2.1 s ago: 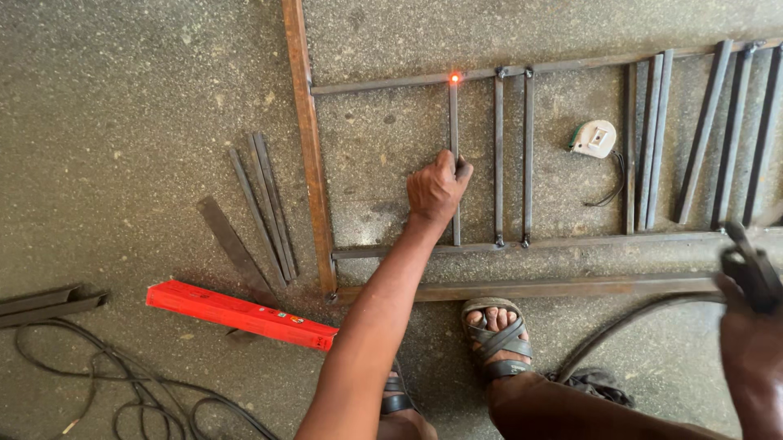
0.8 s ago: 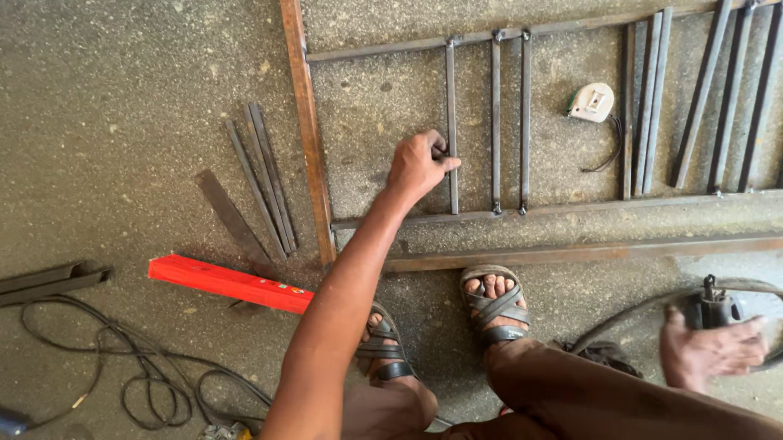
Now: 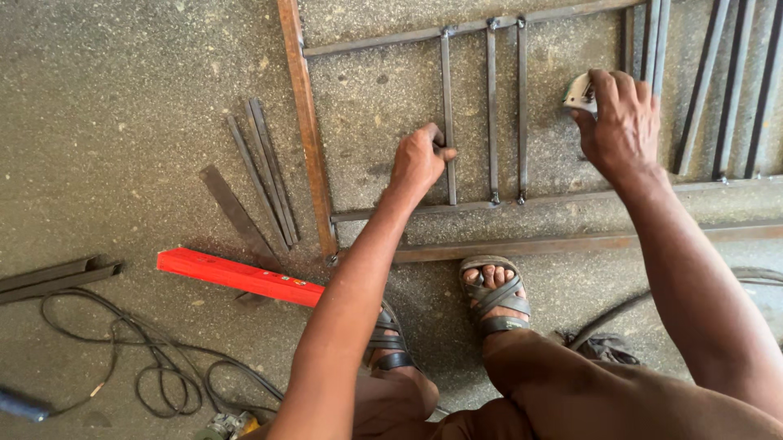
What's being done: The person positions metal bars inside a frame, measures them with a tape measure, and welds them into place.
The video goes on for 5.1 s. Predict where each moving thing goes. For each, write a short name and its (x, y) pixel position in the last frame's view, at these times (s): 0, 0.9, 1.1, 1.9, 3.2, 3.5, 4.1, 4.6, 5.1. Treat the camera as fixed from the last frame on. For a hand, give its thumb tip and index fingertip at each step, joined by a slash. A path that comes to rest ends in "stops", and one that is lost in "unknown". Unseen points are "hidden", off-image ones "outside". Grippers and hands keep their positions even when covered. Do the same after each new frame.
white and green tape measure: (584, 93) (514, 198) (595, 161) (616, 142) hidden hidden (637, 96) (613, 150) (609, 150)
square steel bar: (448, 120) (457, 112) (457, 112) (460, 117) (465, 114) (465, 114) (465, 114) (465, 114) (462, 119)
left hand: (453, 147)/(440, 147) (497, 196)/(484, 207) (452, 147)/(446, 166) (459, 123)/(452, 130) (462, 146)/(451, 102) (461, 151)/(450, 107) (458, 146)/(448, 104) (438, 123)/(481, 116) (445, 125)/(462, 112)
right hand: (570, 119)/(599, 74) (496, 205)/(504, 185) (572, 168)/(559, 162) (591, 158)/(588, 156) unknown

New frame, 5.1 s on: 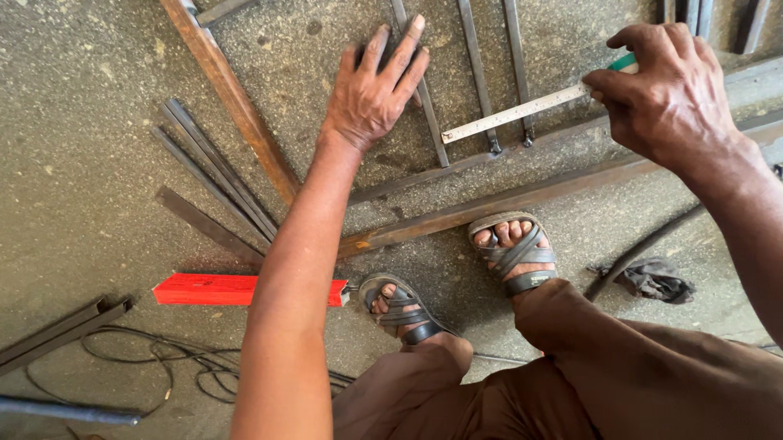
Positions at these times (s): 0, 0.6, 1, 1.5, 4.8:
white and green tape measure: (626, 67) (624, 72) (619, 64) (740, 86) (655, 83)
square steel bar: (417, 71) (417, 73) (408, 63) (398, 61) hidden
left hand: (406, 73)/(423, 51) (409, 77)/(422, 52) (397, 67)/(415, 49) (399, 89)/(412, 65) unknown
right hand: (600, 94)/(598, 90) (595, 97)/(595, 94) (603, 92)/(594, 88) (687, 124)/(693, 107) (618, 123)/(606, 106)

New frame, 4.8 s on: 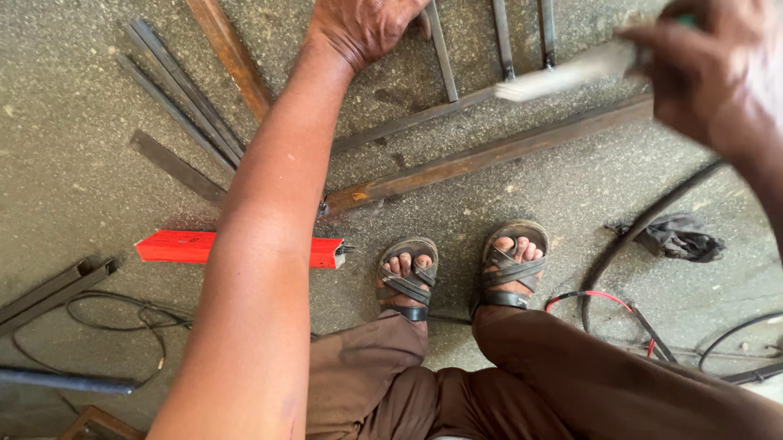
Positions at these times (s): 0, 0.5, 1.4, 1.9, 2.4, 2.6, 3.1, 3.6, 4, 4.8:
welding electrode holder: hidden hidden outside outside outside (782, 328) (705, 352) (694, 350) (691, 345) (683, 343)
white and green tape measure: (680, 31) (626, 113) (559, 215) stops
square steel bar: hidden hidden (428, 10) outside outside outside outside stops
right hand: (640, 69)/(629, 50) (488, 187)/(485, 150) (563, 153)/(565, 127) outside (744, 262)/outside (699, 332)/(777, 284) (646, 348)/(717, 275) (635, 343)/(711, 266) (638, 340)/(706, 264) (629, 345)/(695, 259)

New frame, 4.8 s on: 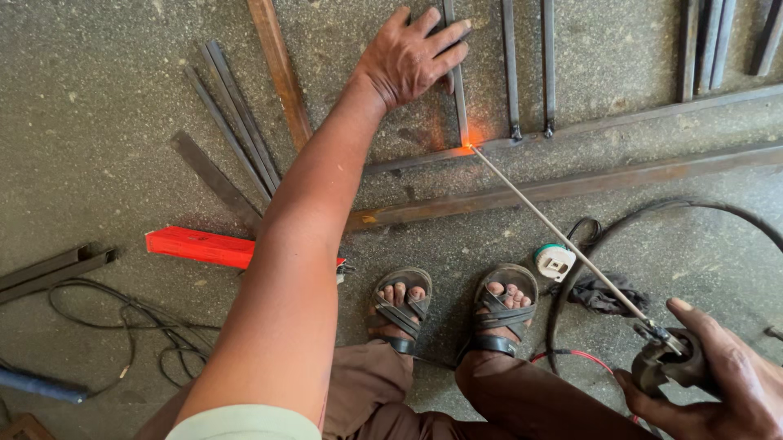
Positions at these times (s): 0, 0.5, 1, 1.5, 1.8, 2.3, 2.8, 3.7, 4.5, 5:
welding electrode holder: (672, 362) (666, 358) (665, 356) (663, 355) (669, 360) (666, 357) (663, 359) outside (749, 212) (750, 247)
square steel bar: (456, 61) (455, 61) (456, 62) (456, 64) (456, 64) (455, 64) (455, 63) (455, 56) (454, 28) (459, 59)
left hand: (447, 64)/(463, 48) (446, 67)/(462, 49) (439, 67)/(460, 46) (445, 66)/(463, 43) (447, 66)/(465, 48) (449, 77)/(461, 51) (446, 61)/(463, 49) (451, 72)/(465, 45) (440, 46)/(461, 30) (309, 94)/(292, 80)
right hand: (622, 379)/(679, 299) (617, 369)/(676, 295) (641, 403)/(655, 310) (642, 384)/(678, 309) (626, 377)/(682, 296) (618, 368)/(673, 292) (622, 374)/(672, 295) (716, 302)/(763, 271) (714, 216)/outside (546, 273)/(555, 237)

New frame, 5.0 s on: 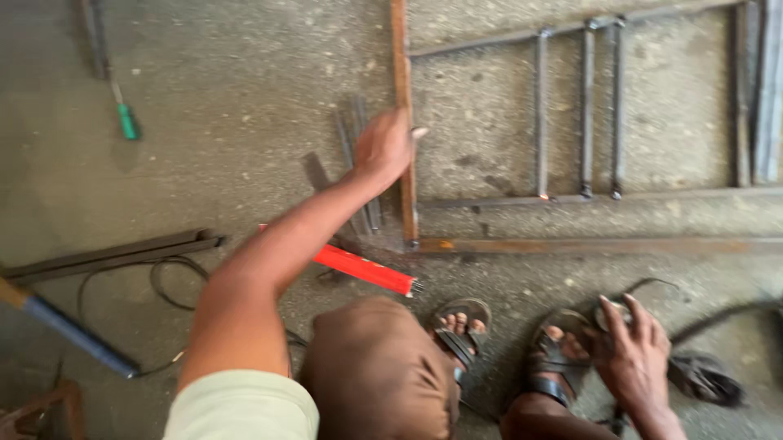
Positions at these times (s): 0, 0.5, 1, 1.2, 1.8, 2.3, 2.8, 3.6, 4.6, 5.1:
white and green tape measure: (614, 315) (600, 330) (554, 388) (542, 350) (577, 248) (569, 216) (557, 222) (544, 246) (547, 247) (553, 242)
square steel bar with rust spot: (349, 165) (348, 190) (404, 198) (474, 193) (499, 139) (505, 124) stops
left hand: (414, 136)/(404, 124) (363, 187)/(347, 187) (413, 179)/(411, 180) (478, 185)/(462, 171) (507, 145)/(491, 148) (512, 135)/(498, 145) stops
right hand: (591, 334)/(605, 300) (638, 299)/(622, 293) (565, 302)/(550, 312) (541, 285)/(522, 296) (562, 260)/(551, 261) (556, 249)/(551, 254) (543, 260)/(544, 266) (522, 289)/(543, 276) stops

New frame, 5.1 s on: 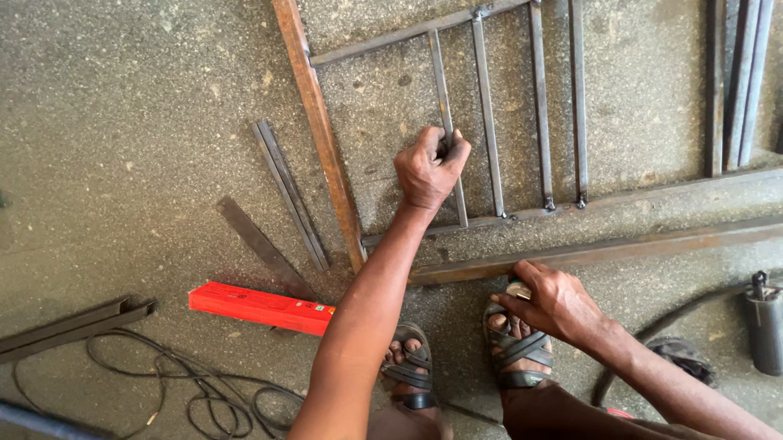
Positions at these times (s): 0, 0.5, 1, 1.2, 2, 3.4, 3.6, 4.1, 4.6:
white and green tape measure: (520, 292) (517, 291) (513, 283) (512, 284) (508, 276) (500, 275) stops
square steel bar with rust spot: (449, 128) (448, 127) (449, 118) (449, 117) (448, 105) (427, 113) (317, 124) (250, 163) (251, 164)
left hand: (458, 131)/(448, 144) (458, 129)/(448, 144) (459, 118)/(448, 132) (457, 116)/(447, 130) (466, 112)/(441, 117) (436, 122)/(432, 130) (328, 143)/(326, 142) (281, 185)/(257, 187) (296, 190)/(272, 190)
right hand: (500, 299)/(518, 280) (497, 299)/(516, 280) (495, 290)/(511, 271) (493, 290)/(512, 272) (488, 282)/(508, 265) (479, 280)/(501, 266) stops

